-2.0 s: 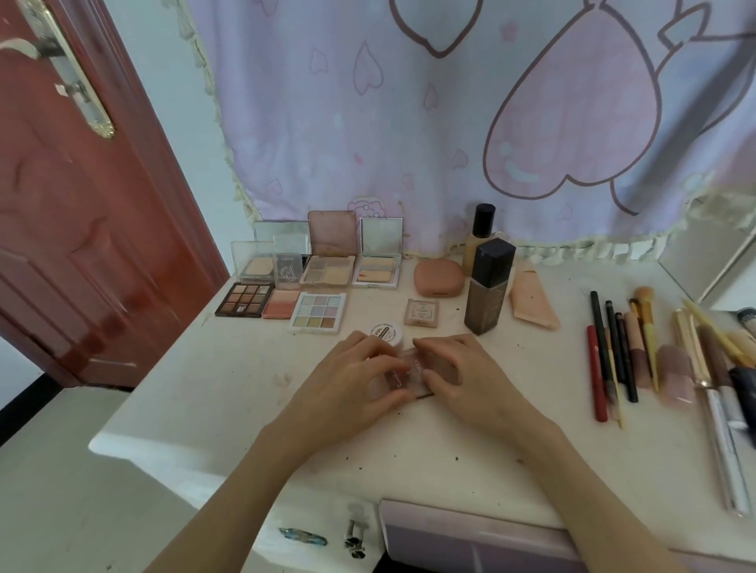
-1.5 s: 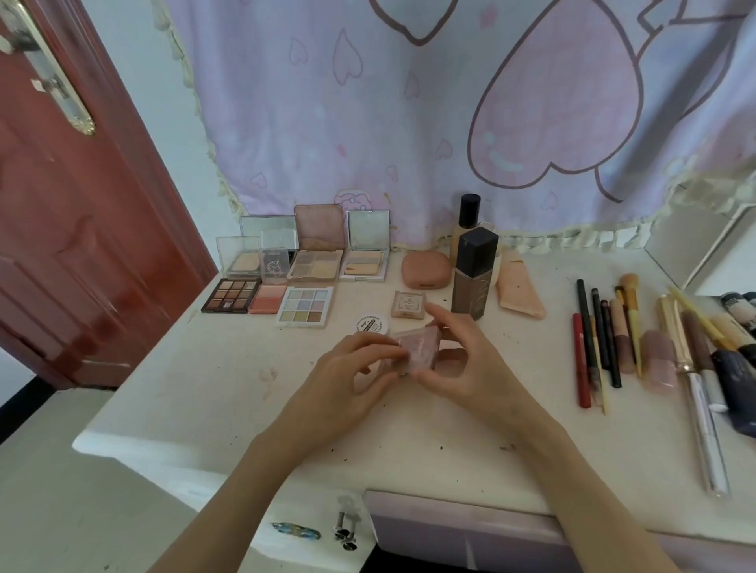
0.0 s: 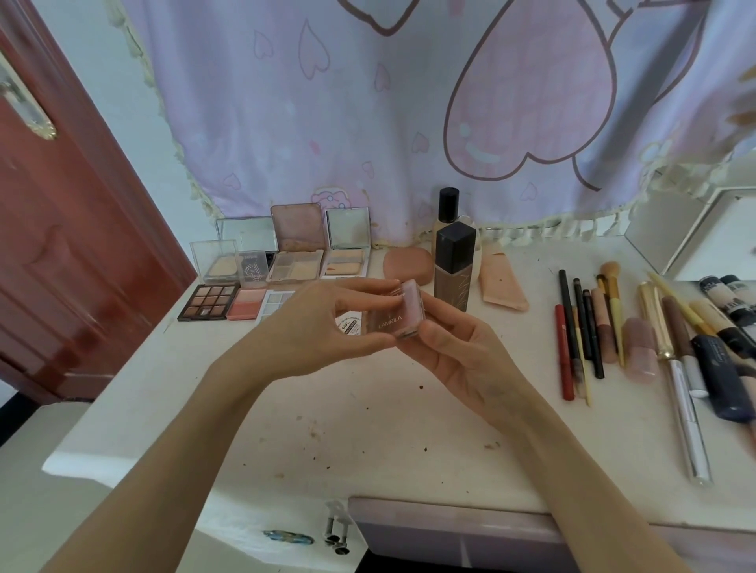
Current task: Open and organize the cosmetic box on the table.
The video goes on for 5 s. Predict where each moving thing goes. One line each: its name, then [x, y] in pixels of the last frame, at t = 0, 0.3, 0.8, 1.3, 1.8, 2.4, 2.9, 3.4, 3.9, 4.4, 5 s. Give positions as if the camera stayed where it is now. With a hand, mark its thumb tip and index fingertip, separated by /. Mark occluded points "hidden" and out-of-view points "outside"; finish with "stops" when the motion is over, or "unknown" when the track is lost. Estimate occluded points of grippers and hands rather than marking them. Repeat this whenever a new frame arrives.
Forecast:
four-pan eyeshadow palette: [395, 313] [371, 300] [336, 274] [343, 303] [336, 305] stops
pink powder compact: [408, 263] [408, 263] [408, 263] [408, 263] [408, 263] [408, 263] [408, 263] [408, 263] [408, 263] [399, 259] [357, 251]
left hand: [397, 338]/[412, 289] [374, 321]/[395, 285] [323, 246]/[337, 239] [320, 249]/[331, 248] [334, 250]/[341, 250] [283, 238]/[315, 235] [276, 246]/[313, 237] [265, 242]/[303, 226] [262, 251]/[284, 228] [245, 347]/[212, 312] [242, 354]/[210, 327]
right hand: [422, 326]/[399, 287] [395, 309]/[374, 278] [355, 282]/[347, 265] [361, 307]/[363, 288] [350, 306]/[364, 291] [248, 361]/[269, 321] [253, 361]/[263, 322] [264, 359]/[271, 316] [263, 345]/[275, 309] [381, 270]/[404, 251] [339, 259]/[365, 233]

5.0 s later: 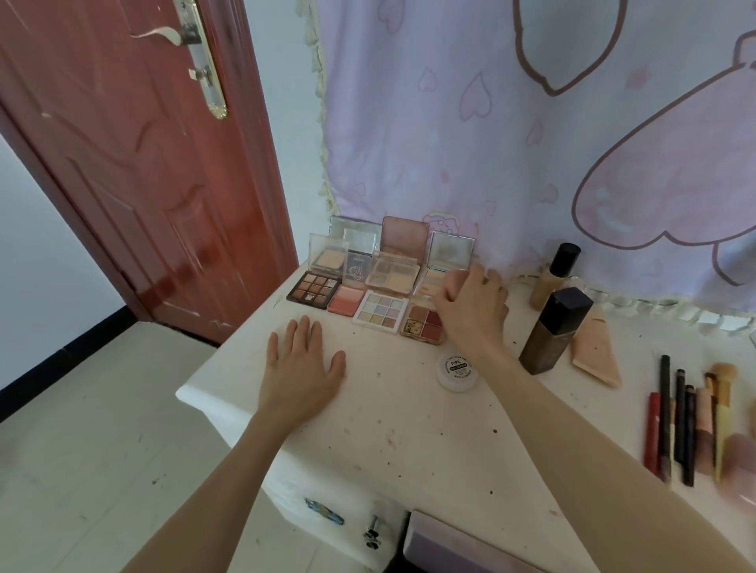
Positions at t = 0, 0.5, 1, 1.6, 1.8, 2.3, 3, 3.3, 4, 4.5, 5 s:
pink powder compact: [461, 285] [363, 335] [353, 325] [335, 343] [326, 350] [305, 350] [285, 329] [282, 329] [283, 319] [287, 313] [281, 319]
left hand: [337, 348]/[314, 315] [381, 377]/[339, 292] [363, 351]/[337, 285] [331, 365]/[334, 315] [323, 373]/[330, 327] [295, 322]/[308, 304] [281, 273]/[281, 284] [276, 271]/[286, 288] [267, 280]/[277, 298] [285, 312]/[290, 288] [412, 380]/[419, 353]
right hand: [441, 287]/[470, 267] [370, 304]/[343, 316] [377, 328]/[360, 333] [340, 367]/[348, 317] [332, 377]/[344, 329] [302, 381]/[322, 318] [272, 352]/[316, 295] [272, 350]/[302, 317] [271, 333]/[297, 320] [337, 329]/[335, 307] [439, 374]/[454, 338]

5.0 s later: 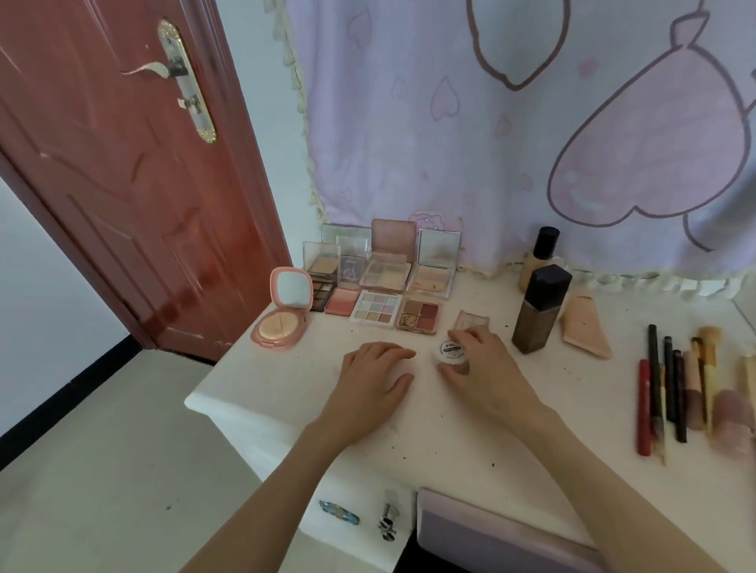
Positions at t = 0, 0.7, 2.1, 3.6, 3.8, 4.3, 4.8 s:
white concealer jar: [452, 356] [432, 357] [433, 355] [331, 325] [325, 323] stops
round white jar lid: [451, 350] [422, 357] [418, 353] [311, 350] stops
left hand: [410, 368]/[414, 342] [436, 375]/[428, 324] [428, 361]/[421, 322] [321, 359]/[287, 341] [322, 357]/[287, 342] [343, 357]/[343, 340] [376, 347]/[375, 316]
right hand: [435, 360]/[447, 326] [431, 337]/[409, 358] [433, 343]/[413, 347] [348, 329]/[348, 306] [339, 330]/[341, 307] [381, 308]/[376, 294] [378, 318]/[386, 306]

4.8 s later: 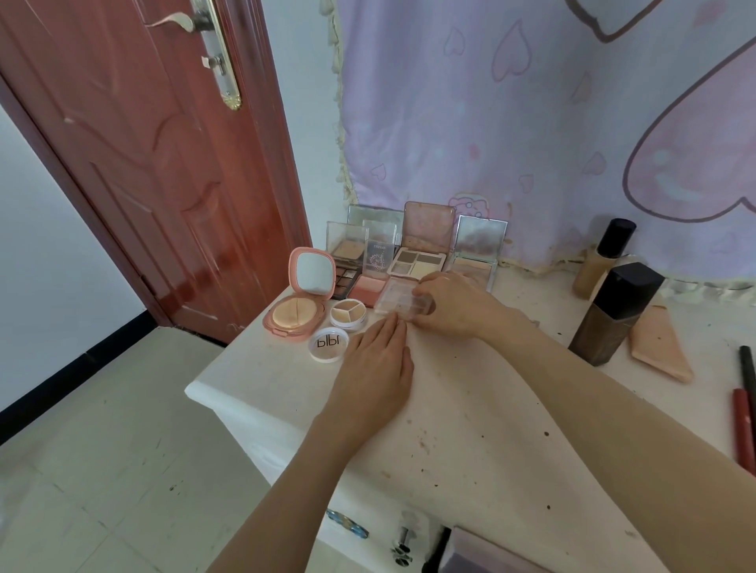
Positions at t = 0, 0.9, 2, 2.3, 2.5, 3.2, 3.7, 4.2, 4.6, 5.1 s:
small square highlighter compact: [513, 331] [513, 331] [513, 331] [513, 331] [513, 331] [513, 331] [513, 331] [511, 353] [509, 373] [518, 354]
left hand: [407, 347]/[405, 310] [410, 343]/[401, 319] [409, 342]/[399, 308] [409, 346]/[401, 306] [412, 344]/[401, 317] [408, 344]/[401, 333] [411, 344]/[403, 336] [433, 378]/[430, 346] [456, 380]/[465, 347] [511, 347]/[514, 314]
right hand: [408, 313]/[417, 300] [405, 309]/[409, 290] [407, 304]/[406, 293] [412, 285]/[420, 291] [425, 255]/[432, 278] [449, 244]/[444, 262] [464, 251]/[457, 245] [509, 360]/[501, 328] [512, 382]/[497, 345] [526, 372]/[506, 340]

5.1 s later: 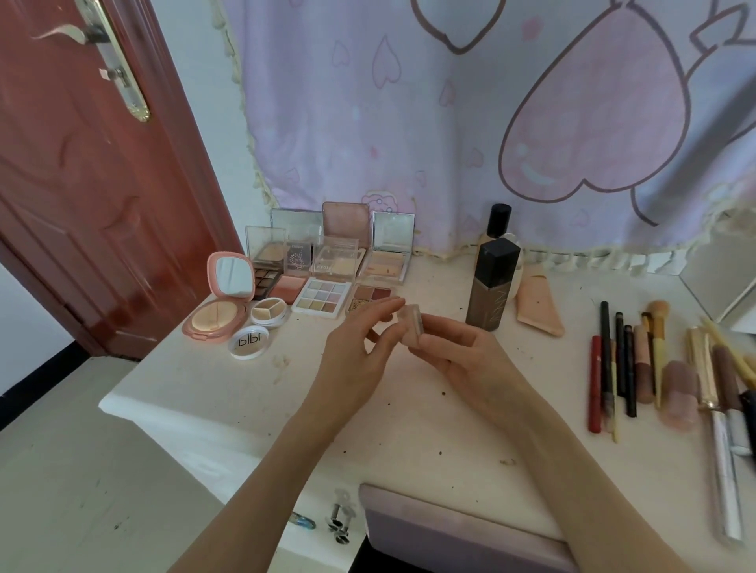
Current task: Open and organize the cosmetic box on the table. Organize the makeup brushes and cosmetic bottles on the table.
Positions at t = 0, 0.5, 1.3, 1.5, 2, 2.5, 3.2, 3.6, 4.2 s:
small square highlighter compact: [409, 325] [412, 334] [412, 331] [403, 335] [311, 342] [297, 332] stops
left hand: [403, 320]/[405, 292] [419, 353]/[426, 299] [406, 334]/[416, 305] [390, 322]/[403, 306] [312, 306]/[322, 301] [305, 293]/[313, 291] [307, 289]/[315, 285] [344, 327]/[354, 308] [642, 401]/[644, 378]
right hand: [415, 340]/[403, 315] [424, 323]/[402, 316] [417, 334]/[410, 309] [413, 339]/[405, 309] [322, 351]/[330, 314] [297, 339]/[317, 321] [301, 337]/[318, 320] [367, 353]/[372, 324] [710, 378]/[695, 369]

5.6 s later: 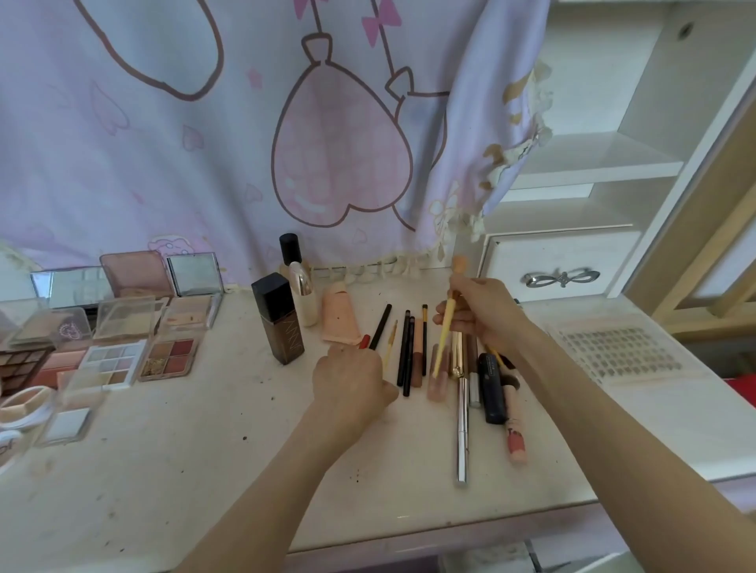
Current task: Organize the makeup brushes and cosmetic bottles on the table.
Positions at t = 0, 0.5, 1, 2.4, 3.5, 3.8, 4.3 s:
large yellow powder brush: [448, 313] [506, 270] [530, 306] [510, 203] [72, 457] [59, 468] outside
thin yellow makeup brush: [390, 348] [496, 304] [553, 334] [498, 192] hidden hidden hidden
medium yellow makeup brush: [477, 325] [477, 325] [477, 325] [443, 221] outside outside outside
small dark brush with gold ferrule: [424, 340] [424, 340] [415, 345] [371, 311] [7, 468] outside outside
red cosmetic pencil: [364, 344] [353, 364] [341, 384] stops
long black makeup brush: [378, 331] hidden hidden [376, 357] stops
left hand: [385, 373]/[369, 378] [441, 305]/[437, 307] [430, 311]/[412, 314] [381, 250]/[393, 272] outside outside outside
right hand: [446, 283]/[446, 295] [482, 248]/[483, 274] [493, 293]/[505, 306] [478, 219]/[483, 214] [26, 502]/[38, 511] [27, 484]/[47, 490] outside

